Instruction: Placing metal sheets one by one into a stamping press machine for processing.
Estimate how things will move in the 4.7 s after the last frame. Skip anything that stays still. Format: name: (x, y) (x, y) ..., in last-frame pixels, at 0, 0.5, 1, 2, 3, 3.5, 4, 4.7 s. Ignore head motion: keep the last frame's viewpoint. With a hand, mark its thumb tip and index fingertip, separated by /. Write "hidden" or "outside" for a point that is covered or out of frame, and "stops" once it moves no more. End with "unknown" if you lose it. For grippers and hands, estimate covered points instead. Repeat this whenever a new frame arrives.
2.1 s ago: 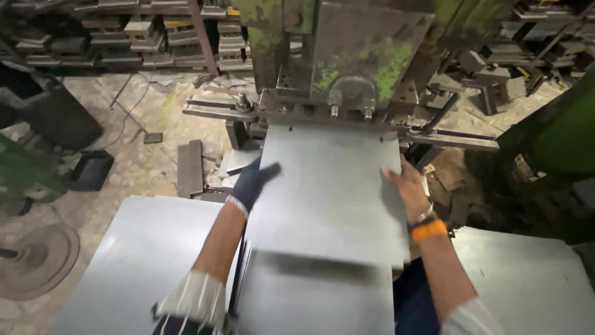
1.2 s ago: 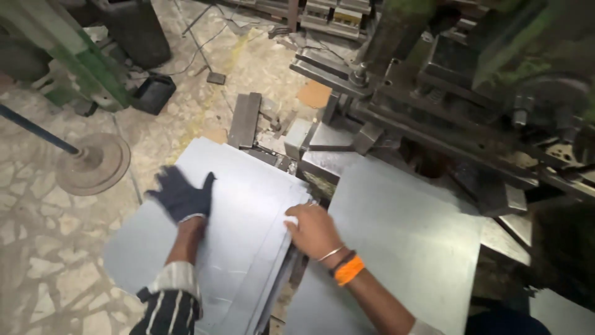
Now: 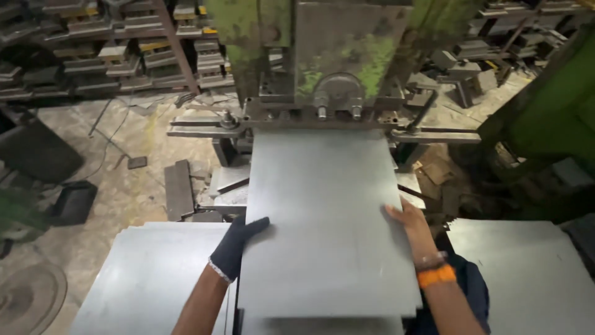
grey metal sheet: (325, 219) (340, 176) (343, 171) (347, 201) (322, 277) (373, 271) stops
grey metal sheet: (153, 279) (153, 279) (153, 279) (153, 279) (153, 279) (118, 325) (129, 323) (266, 266)
left hand: (262, 223)/(269, 219) (286, 165)/(274, 165) (286, 164)/(273, 164) (284, 188)/(269, 176) (278, 254)/(262, 225) (160, 246)/(124, 250) (103, 264)/(84, 289) (193, 211)/(200, 215)
right hand: (389, 210)/(383, 197) (377, 159)/(378, 155) (376, 155)/(378, 154) (384, 178)/(389, 163) (372, 257)/(389, 243) (225, 275)/(222, 256) (205, 318)/(212, 301) (329, 250)/(325, 228)

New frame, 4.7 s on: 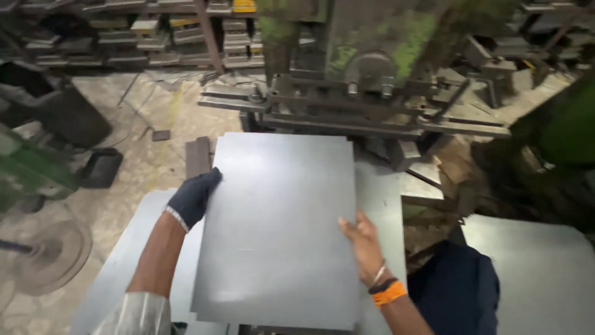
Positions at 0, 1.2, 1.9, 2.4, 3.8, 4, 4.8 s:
grey metal sheet: (281, 226) (362, 158) (360, 163) (358, 180) (345, 266) stops
grey metal sheet: (135, 265) (135, 265) (135, 265) (135, 265) (173, 278) (162, 268) (358, 195)
left hand: (213, 175)/(220, 180) (319, 138)/(304, 140) (315, 136)/(302, 140) (312, 163)/(296, 159) (139, 238)/(118, 253) (110, 227)/(97, 241) (299, 198)/(292, 183)
right hand: (341, 224)/(339, 203) (411, 140)/(414, 138) (407, 144)/(409, 144) (411, 170)/(417, 158) (228, 297)/(228, 268) (226, 282)/(227, 264) (414, 188)/(420, 172)

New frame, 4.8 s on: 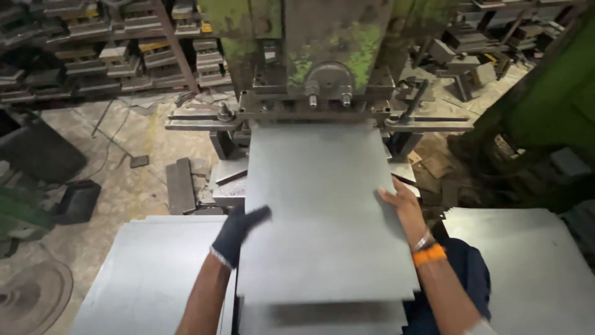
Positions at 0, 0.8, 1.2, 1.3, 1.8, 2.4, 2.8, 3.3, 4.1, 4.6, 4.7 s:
grey metal sheet: (324, 207) (324, 173) (321, 175) (321, 175) (317, 179) (324, 255) (306, 242) stops
grey metal sheet: (153, 277) (153, 277) (153, 277) (153, 277) (153, 277) (153, 277) (153, 277) (140, 304) (121, 302) (118, 303) (108, 289)
left hand: (268, 215)/(261, 201) (274, 157)/(265, 157) (271, 154)/(263, 157) (270, 153)/(262, 156) (267, 154)/(258, 156) (266, 248)/(256, 231) (192, 218)/(189, 210) (121, 259)/(84, 274) (104, 264)/(77, 285) (55, 267)/(50, 291) (38, 259)/(34, 281)
right hand: (379, 192)/(384, 176) (368, 147)/(369, 143) (372, 151)/(374, 151) (372, 151)/(375, 152) (368, 152)/(371, 153) (381, 238)/(382, 219) (329, 218)/(327, 197) (208, 297)/(211, 273) (207, 298)/(204, 284) (197, 310)/(197, 288) (194, 287)/(195, 261)

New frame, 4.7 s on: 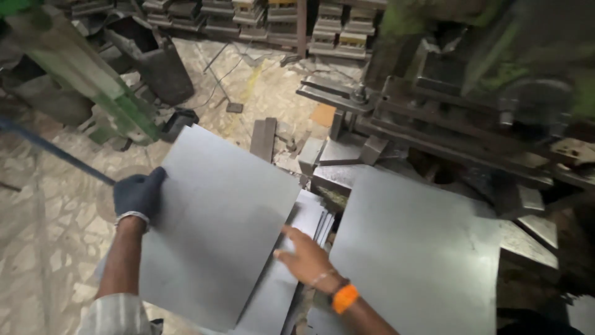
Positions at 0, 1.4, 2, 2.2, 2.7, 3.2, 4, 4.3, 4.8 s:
grey metal sheet: (214, 228) (439, 190) (433, 189) (431, 187) (424, 232) (390, 291) stops
grey metal sheet: (274, 284) (274, 284) (274, 284) (274, 284) (274, 284) (274, 284) (229, 250) (236, 234) (395, 227)
left hand: (159, 171)/(150, 188) (397, 153)/(380, 147) (404, 153)/(383, 146) (407, 151)/(383, 143) (388, 213)/(367, 192) (292, 200)/(288, 187) (205, 193)/(192, 199) (194, 168)/(183, 180) (301, 191)/(309, 184)
right hand: (279, 254)/(283, 227) (518, 189)/(522, 181) (516, 186)/(516, 182) (514, 184)/(516, 179) (521, 261)/(528, 240) (429, 259)/(434, 232) (308, 261)/(300, 249) (329, 254)/(326, 240) (474, 249)/(483, 233)

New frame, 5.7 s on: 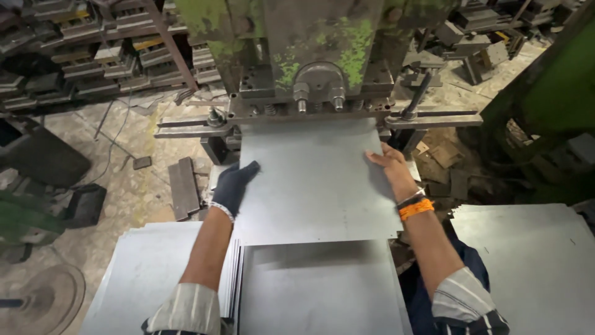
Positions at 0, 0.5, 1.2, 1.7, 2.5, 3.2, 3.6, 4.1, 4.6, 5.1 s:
grey metal sheet: (314, 179) (315, 180) (305, 185) (304, 266) (288, 294) stops
grey metal sheet: (156, 281) (156, 281) (156, 281) (156, 281) (156, 281) (164, 334) (162, 305) (314, 226) (315, 185) (317, 188)
left hand: (264, 163)/(249, 163) (260, 163)/(248, 162) (260, 165)/(248, 165) (242, 264)/(243, 246) (208, 252)/(205, 242) (100, 284)/(75, 307) (84, 266)/(84, 263) (250, 238)/(248, 224) (267, 173)/(254, 173) (267, 172)/(256, 170)
right hand: (366, 153)/(370, 146) (371, 158)/(373, 152) (356, 157)/(359, 149) (371, 258)/(376, 228) (281, 261)/(277, 247) (188, 318)/(183, 300) (234, 277)/(229, 269) (362, 214)/(373, 196) (362, 159)/(364, 153) (362, 161)/(366, 154)

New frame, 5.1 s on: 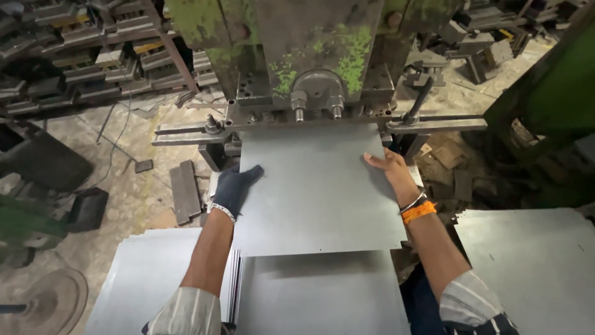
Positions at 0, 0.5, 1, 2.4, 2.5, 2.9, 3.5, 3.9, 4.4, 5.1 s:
grey metal sheet: (318, 186) (311, 186) (313, 248) (311, 304) stops
grey metal sheet: (158, 284) (158, 284) (158, 284) (146, 314) (161, 299) (291, 249) (317, 199) (308, 192) (308, 182) (303, 187)
left hand: (267, 170)/(256, 168) (262, 169)/(253, 167) (255, 246)/(245, 232) (59, 279)/(63, 300) (72, 271)/(80, 280) (204, 259)/(212, 250) (257, 197)/(249, 192) (250, 194)/(243, 185) (252, 176)/(243, 171) (250, 178)/(239, 172)
right hand: (364, 158)/(367, 150) (359, 155)/(363, 152) (374, 233)/(384, 202) (170, 297)/(198, 260) (170, 290)/(197, 262) (349, 227)/(345, 203) (367, 168)/(368, 156) (357, 164)/(361, 154) (365, 162)/(366, 151) (359, 166)/(363, 159)

